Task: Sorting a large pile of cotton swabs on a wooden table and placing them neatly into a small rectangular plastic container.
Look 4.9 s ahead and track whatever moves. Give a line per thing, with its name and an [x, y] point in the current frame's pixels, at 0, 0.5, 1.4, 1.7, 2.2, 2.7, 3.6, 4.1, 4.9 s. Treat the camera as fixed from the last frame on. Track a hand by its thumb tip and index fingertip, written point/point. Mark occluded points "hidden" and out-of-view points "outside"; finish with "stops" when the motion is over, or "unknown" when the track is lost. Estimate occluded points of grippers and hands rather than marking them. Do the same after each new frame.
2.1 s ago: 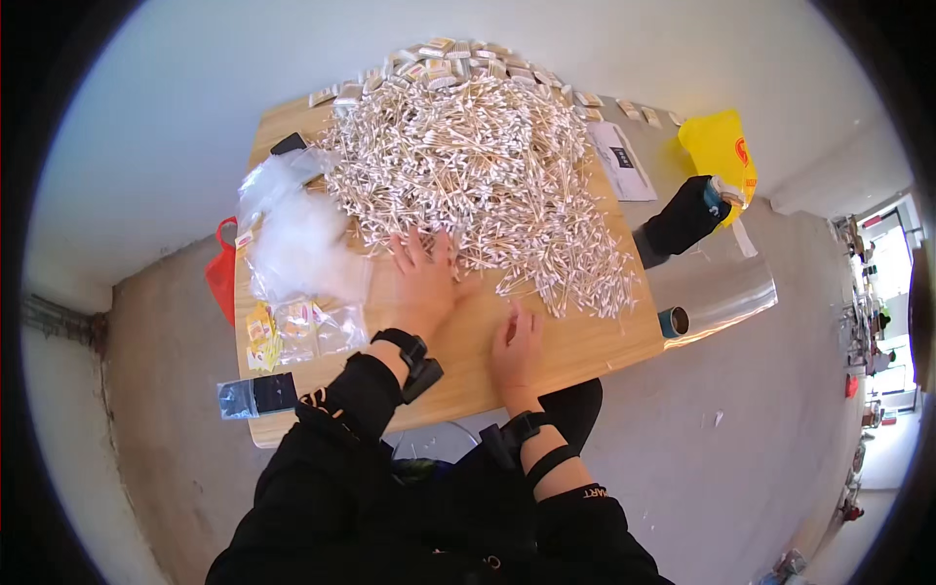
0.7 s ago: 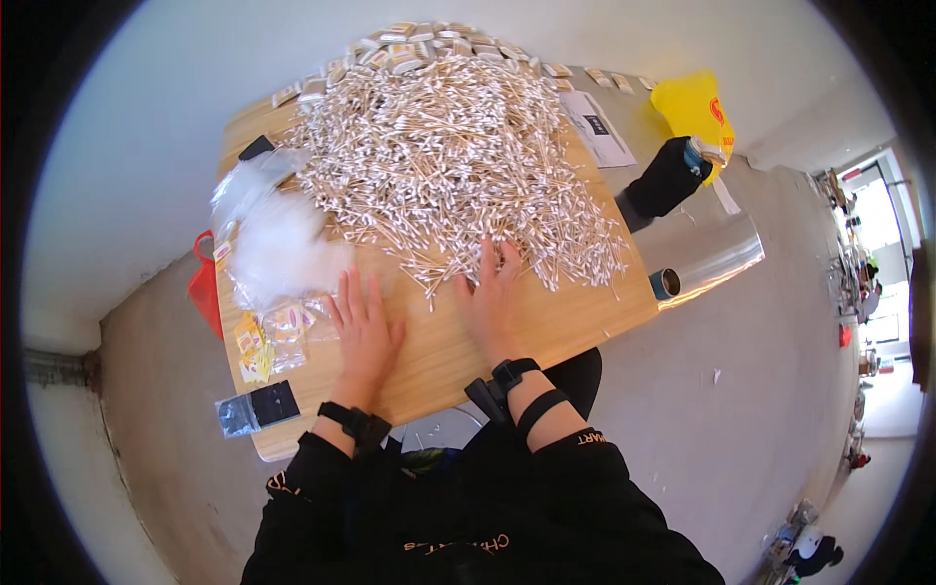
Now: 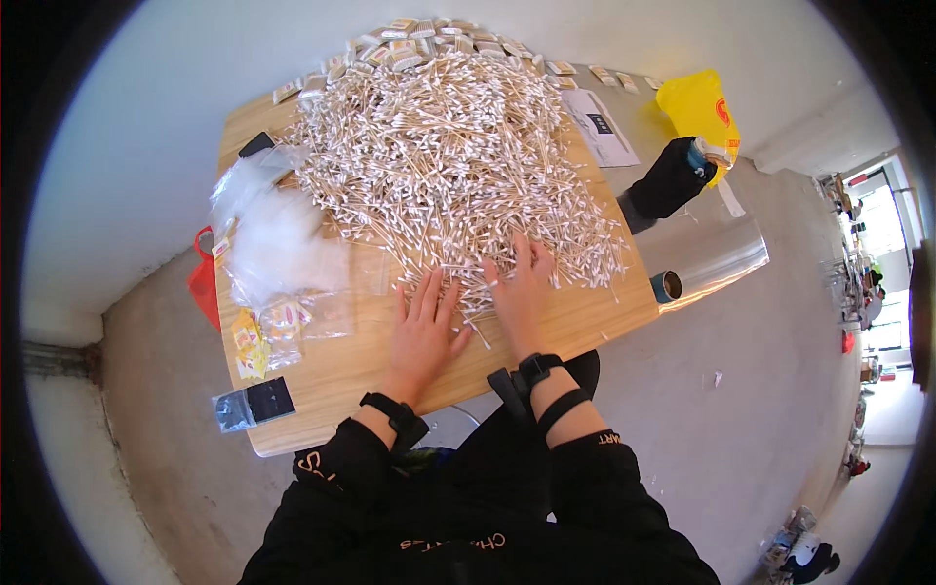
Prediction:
clear plastic bag: [342, 269] [342, 269] [342, 269] [342, 269] [342, 269] [327, 269] stops
left hand: [468, 331]/[455, 282] [458, 306]/[424, 249] [453, 302]/[425, 240] [450, 322]/[423, 275] [463, 345]/[430, 295] [411, 310]/[383, 260] [303, 265]/[292, 252] [442, 339]/[429, 283] [465, 330]/[430, 277]
right hand: [493, 260]/[514, 242] [485, 281]/[489, 263] [463, 290]/[464, 265] [474, 264]/[485, 238] [454, 272]/[453, 248] [449, 304]/[462, 270] [447, 303]/[463, 271] [450, 307]/[448, 292] [467, 317]/[465, 300]

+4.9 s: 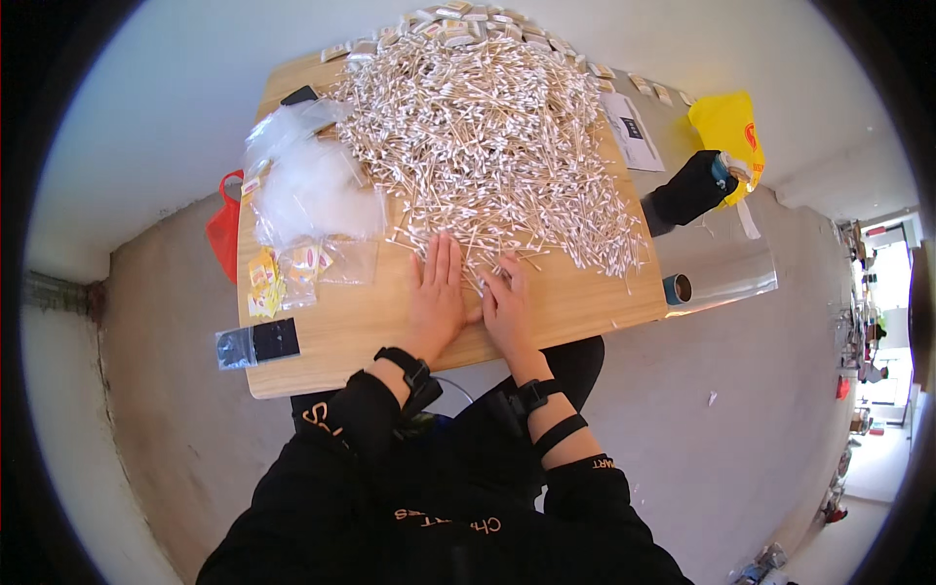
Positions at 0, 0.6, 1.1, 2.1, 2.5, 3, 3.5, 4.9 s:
small bunch of cotton swabs: [471, 263] [444, 275] [462, 275] [455, 279] [454, 281] [432, 284] [431, 269] [444, 283]
left hand: [479, 301]/[454, 243] [452, 332]/[430, 273] [479, 304]/[467, 261] [460, 313]/[446, 268] [472, 311]/[448, 254] [457, 333]/[421, 281] [446, 300]/[406, 239] [459, 326]/[423, 267]
right hand: [484, 287]/[484, 270] [469, 280]/[467, 261] [470, 284]/[478, 262] [486, 266]/[480, 246] [476, 274]/[476, 245] [496, 247]/[507, 221] [468, 265]/[466, 240] [465, 283]/[466, 256]

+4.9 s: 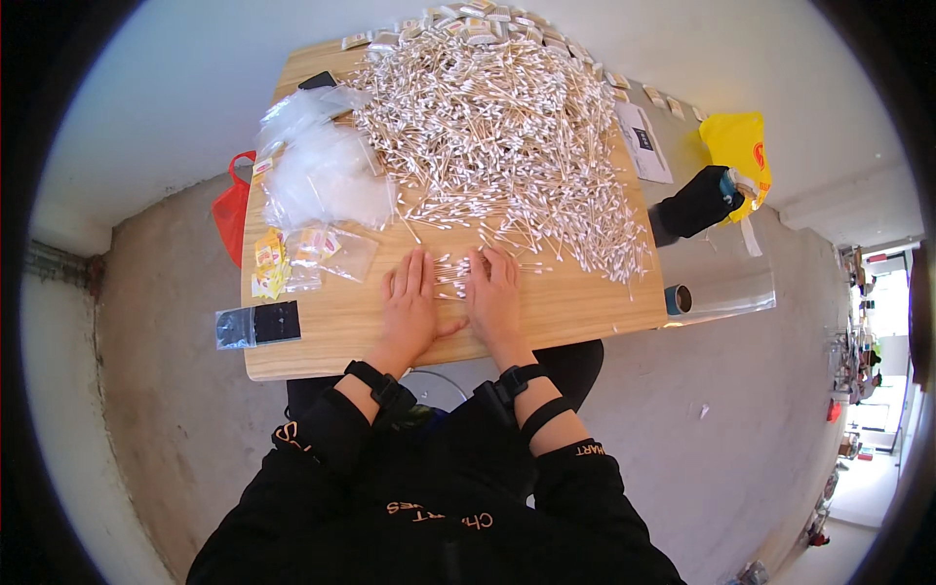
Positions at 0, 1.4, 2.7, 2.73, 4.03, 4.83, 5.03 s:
small bunch of cotton swabs: [450, 275] [468, 288] [462, 282] [462, 282] [457, 288] [441, 305] [441, 307]
left hand: [462, 319]/[430, 258] [478, 332]/[463, 278] [471, 320]/[452, 265] [472, 324]/[451, 267] [489, 341]/[469, 265] [480, 350]/[456, 285] [480, 363]/[460, 290]
right hand: [471, 277]/[474, 250] [502, 254]/[506, 234] [499, 270]/[503, 247] [500, 269]/[505, 246] [497, 267]/[494, 246] [497, 278]/[497, 271] [480, 276]/[474, 266]

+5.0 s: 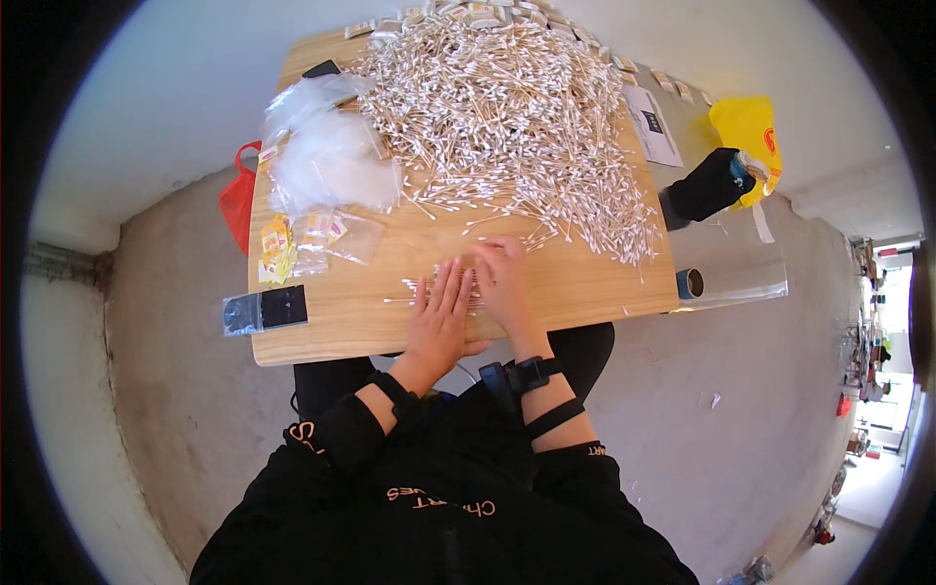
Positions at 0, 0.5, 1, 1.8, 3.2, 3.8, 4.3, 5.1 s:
small bunch of cotton swabs: [445, 290] [451, 276] [462, 278] [457, 283] [456, 270] [460, 280] [455, 286] [449, 285]
left hand: [485, 346]/[463, 271] [487, 330]/[465, 253] [474, 341]/[457, 251] [464, 330]/[446, 250] [477, 355]/[458, 274] [462, 348]/[450, 253] [459, 331]/[424, 254] [463, 326]/[444, 262]
right hand: [483, 256]/[477, 247] [514, 276]/[509, 263] [515, 267]/[505, 250] [486, 268]/[488, 251] [518, 272]/[517, 261] [520, 276]/[519, 258] [512, 268]/[501, 248] [476, 266]/[473, 247]

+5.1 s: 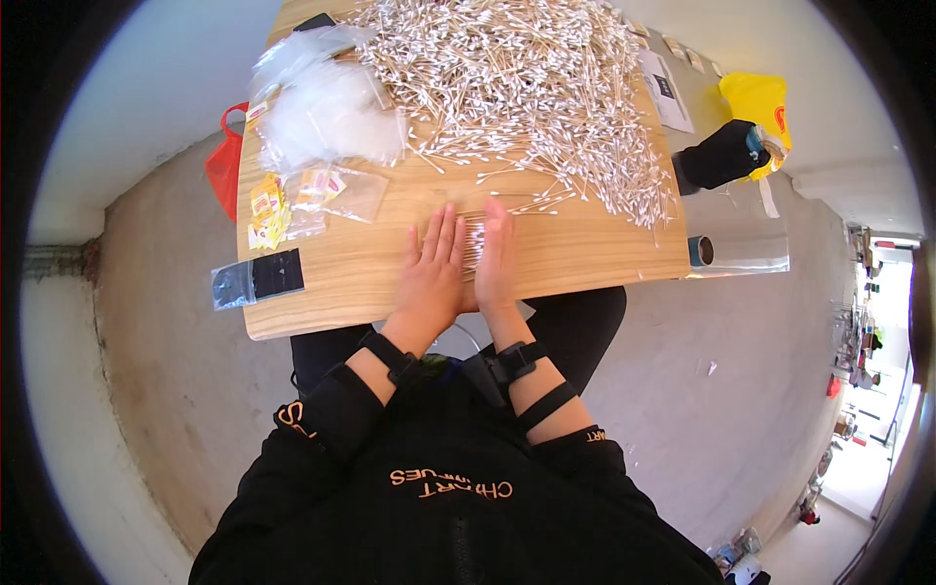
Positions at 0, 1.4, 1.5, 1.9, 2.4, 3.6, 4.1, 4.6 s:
left hand: [476, 287]/[457, 219] [475, 288]/[449, 203] [476, 294]/[449, 202] [478, 310]/[443, 207] [460, 325]/[443, 222] [469, 330]/[445, 234] [468, 328]/[447, 237] [495, 330]/[473, 245]
right hand: [493, 224]/[489, 204] [523, 221]/[510, 200] [522, 221]/[508, 201] [516, 218]/[502, 197] [520, 218]/[502, 199] [470, 233]/[473, 228] [469, 234]/[479, 232] [541, 217]/[519, 210]

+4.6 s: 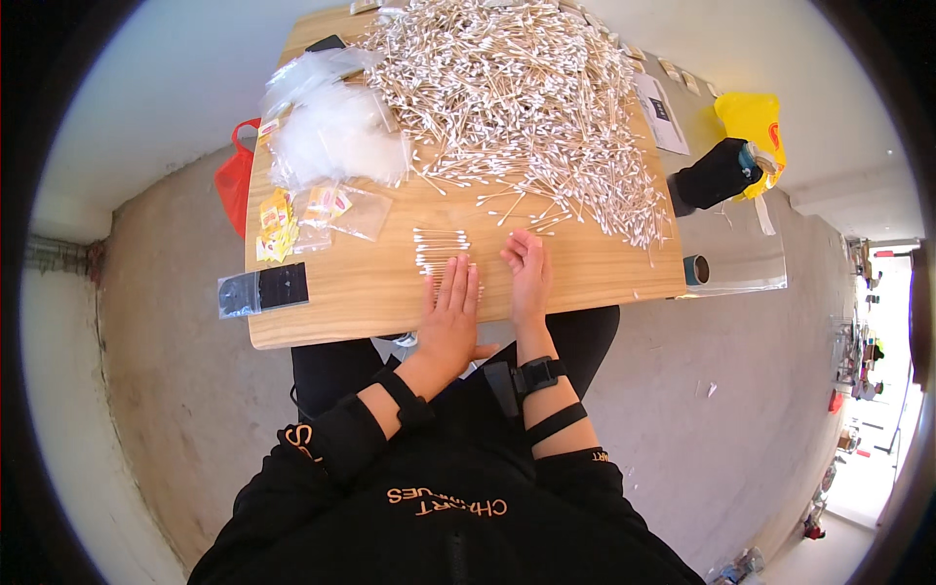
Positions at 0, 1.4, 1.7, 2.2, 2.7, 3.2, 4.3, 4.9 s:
single cotton swab: hidden hidden hidden hidden hidden hidden [532, 231] [459, 222]
left hand: [493, 349]/[471, 266] [479, 345]/[459, 276] [474, 345]/[459, 277] [469, 336]/[442, 258] [468, 327]/[418, 238] [459, 326]/[408, 232] [461, 328]/[423, 241] unknown
right hand: [537, 239]/[516, 232] [540, 240]/[509, 225] [520, 244]/[489, 224] [507, 250]/[492, 226] [504, 239]/[494, 218] [495, 225]/[481, 208] [519, 252]/[534, 233] [480, 227]/[482, 216]

